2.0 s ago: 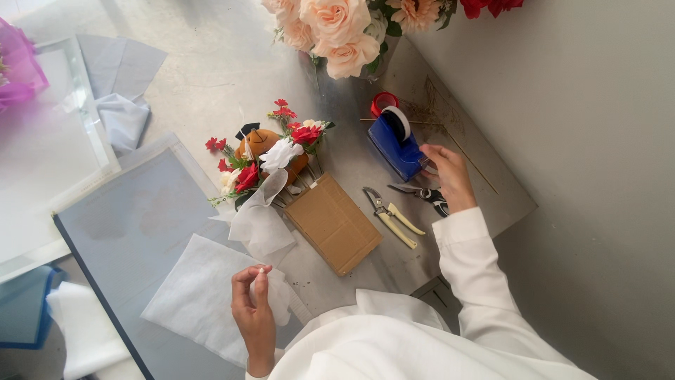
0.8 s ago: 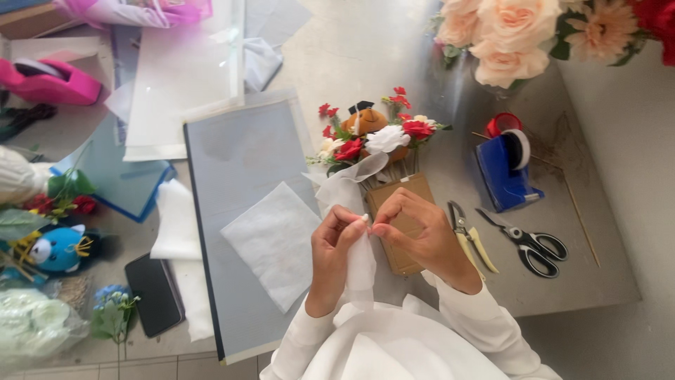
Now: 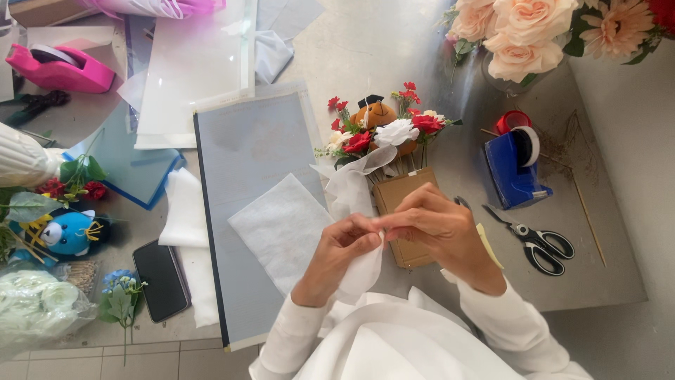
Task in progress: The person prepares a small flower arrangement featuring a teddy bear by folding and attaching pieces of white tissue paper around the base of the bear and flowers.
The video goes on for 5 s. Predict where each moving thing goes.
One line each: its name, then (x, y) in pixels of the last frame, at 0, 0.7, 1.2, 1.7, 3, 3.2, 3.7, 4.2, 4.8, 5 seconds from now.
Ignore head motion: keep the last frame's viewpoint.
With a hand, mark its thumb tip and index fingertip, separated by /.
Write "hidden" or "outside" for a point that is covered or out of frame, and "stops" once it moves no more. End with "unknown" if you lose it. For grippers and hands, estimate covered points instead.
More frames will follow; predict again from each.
white tissue paper piece: (363, 268) (360, 299) (379, 282) (369, 288) (353, 303) (372, 265) (353, 299) (362, 288) (372, 279) (360, 293)
left hand: (378, 234)/(378, 229) (377, 268)/(377, 266) (380, 265)/(386, 264) (376, 256)/(377, 255) (382, 278)/(373, 294) (390, 262)/(378, 242) (382, 273)/(386, 283) (380, 261)/(376, 263) (378, 252)/(370, 251) (382, 265)/(384, 276)
right hand: (387, 230)/(379, 223) (386, 270)/(383, 262) (381, 256)/(386, 249) (386, 258)/(383, 251) (384, 282)/(382, 275) (387, 256)/(393, 254) (381, 275)/(381, 269) (386, 261)/(385, 254) (386, 254)/(386, 244) (387, 263)/(385, 261)

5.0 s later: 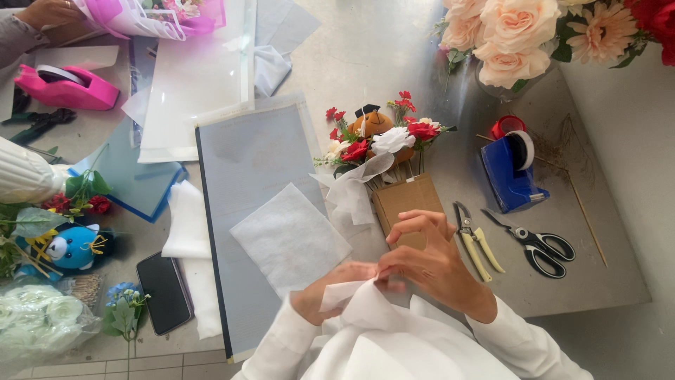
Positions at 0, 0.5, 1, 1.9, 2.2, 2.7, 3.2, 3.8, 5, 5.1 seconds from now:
white tissue paper piece: (359, 300) (373, 294) (368, 229) (393, 165) stops
white tissue paper piece: (289, 239) (289, 239) (289, 239) (276, 240) (290, 229) (293, 225) (356, 183) (322, 239) (321, 252) (314, 243)
white tissue paper piece: hidden hidden hidden hidden hidden hidden (308, 235) (294, 219) stops
left hand: (379, 271)/(382, 282) (380, 265)/(374, 261) (347, 248)/(357, 255) (280, 259)/(256, 249) (279, 255)/(249, 248) (296, 253)/(260, 241) (285, 260)/(266, 241) (294, 240)/(325, 222) (319, 257)/(318, 236) (310, 252)/(307, 230)
right hand: (384, 269)/(382, 266) (387, 264)/(387, 255) (410, 236)/(413, 247) (315, 264)/(313, 245) (308, 272)/(310, 269) (313, 263)/(315, 259) (440, 161)/(450, 154) (325, 328)/(313, 281) (380, 254)/(394, 200) (393, 250)/(409, 204)

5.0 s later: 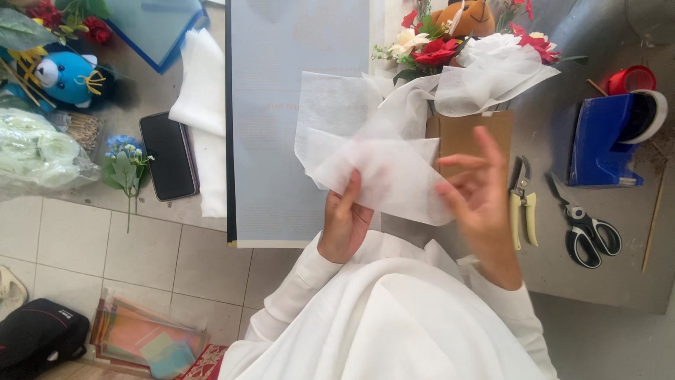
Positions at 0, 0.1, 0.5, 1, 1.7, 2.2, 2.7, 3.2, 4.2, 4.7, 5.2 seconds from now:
white tissue paper piece: (380, 177) (375, 163) (370, 164) (422, 182) (443, 186) (443, 199) (450, 173) (450, 190) (447, 170) (427, 160) (449, 174)
left hand: (355, 172)/(358, 147) (348, 164)/(349, 136) (361, 180)/(348, 153) (442, 219)/(413, 159) (434, 203)/(434, 204) (437, 152)/(443, 176) (430, 173)/(432, 177) (432, 192)/(431, 194) (429, 164)/(435, 159) (406, 147)/(406, 140) (419, 150)/(419, 149)
right hand: (432, 193)/(475, 133) (449, 192)/(488, 143) (389, 192)/(380, 182) (411, 186)/(427, 162) (454, 169)/(451, 162) (455, 147)/(459, 145) (437, 170)/(443, 171) (449, 187)/(447, 187) (540, 153)/(535, 147) (667, 169)/(657, 169) (622, 201)/(620, 204)

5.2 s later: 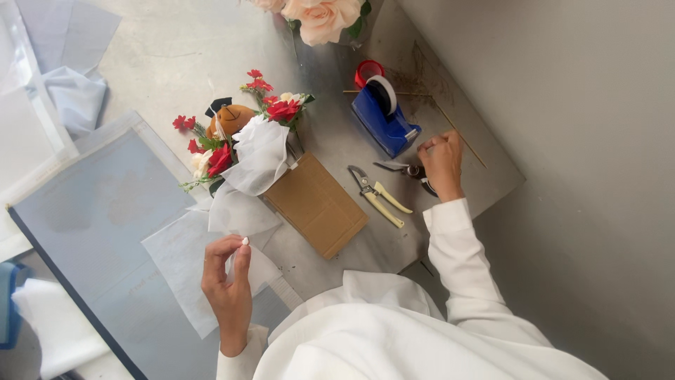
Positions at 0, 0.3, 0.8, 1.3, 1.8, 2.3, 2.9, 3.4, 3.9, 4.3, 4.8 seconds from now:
white tissue paper piece: (249, 264) (261, 273) (248, 300) (243, 292) (260, 266) (256, 333) (259, 329) (268, 294) (260, 314) (253, 283) (252, 329)
left hand: (244, 246)/(245, 244) (245, 240)/(248, 237) (229, 258)/(233, 251) (240, 258)/(245, 250) (253, 252)/(246, 243) (262, 281)/(264, 281) (264, 283)/(267, 277) (275, 273)/(276, 257) (272, 279)/(279, 275) (279, 279)/(264, 261) (276, 276)/(294, 270)
right hand: (423, 145)/(424, 147) (366, 170)/(362, 168) (228, 261)/(233, 257) (239, 255)/(226, 244) (252, 252)/(250, 248) (255, 279)/(250, 282) (261, 278)/(255, 282) (268, 265)/(272, 266) (274, 274)/(271, 277) (267, 273)/(268, 270) (269, 280)/(270, 275)

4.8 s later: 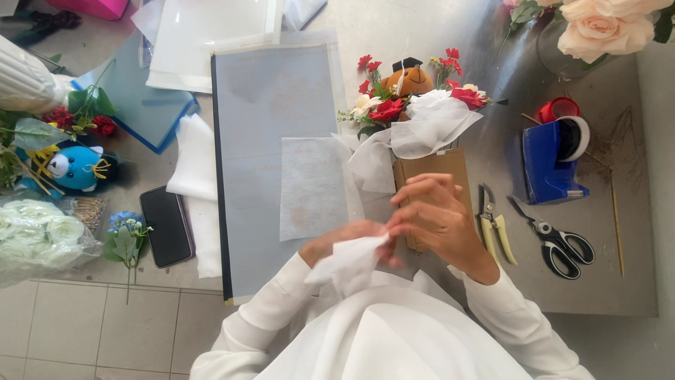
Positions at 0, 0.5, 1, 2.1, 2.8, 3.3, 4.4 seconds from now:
white tissue paper piece: (348, 261) (360, 263) (385, 244) (425, 85) (435, 75) stops
white tissue paper piece: (313, 187) (313, 187) (313, 187) (306, 188) (282, 200) (308, 220) (295, 219)
left hand: (389, 233)/(404, 239) (392, 237)/(397, 237) (403, 242)/(394, 224) (296, 218)/(272, 206) (263, 238)/(289, 216) (290, 246)/(302, 218) (281, 228)/(292, 213)
right hand: (392, 232)/(394, 229) (396, 235)/(396, 229) (399, 223)/(402, 222) (443, 95)/(462, 116) (314, 241)/(283, 222) (325, 226)/(333, 248) (347, 206)/(349, 182)

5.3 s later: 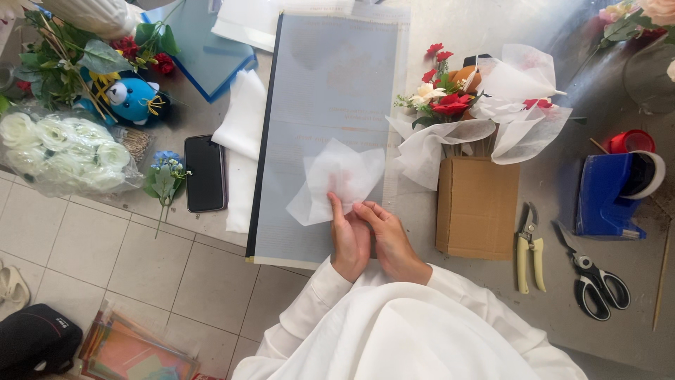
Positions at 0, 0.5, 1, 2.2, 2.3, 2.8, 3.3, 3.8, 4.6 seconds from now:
white tissue paper piece: (335, 182) (451, 186) (478, 229) (475, 247) (464, 245) (478, 234) (439, 239) (433, 232) (447, 222)
left hand: (320, 191)/(334, 177) (469, 253)/(449, 181) (496, 240)/(478, 255) (514, 218)/(504, 237) (503, 216)/(490, 237) (485, 236)/(491, 229) (457, 215)/(455, 221) (452, 201)/(453, 212) (467, 201)/(471, 194)
right hand: (357, 205)/(354, 207) (446, 218)/(456, 217) (506, 219)/(509, 220) (515, 220)/(521, 218) (515, 225)/(518, 215) (501, 229)/(502, 228) (649, 219)/(665, 218) (640, 248)/(641, 253) (625, 241)/(620, 241)

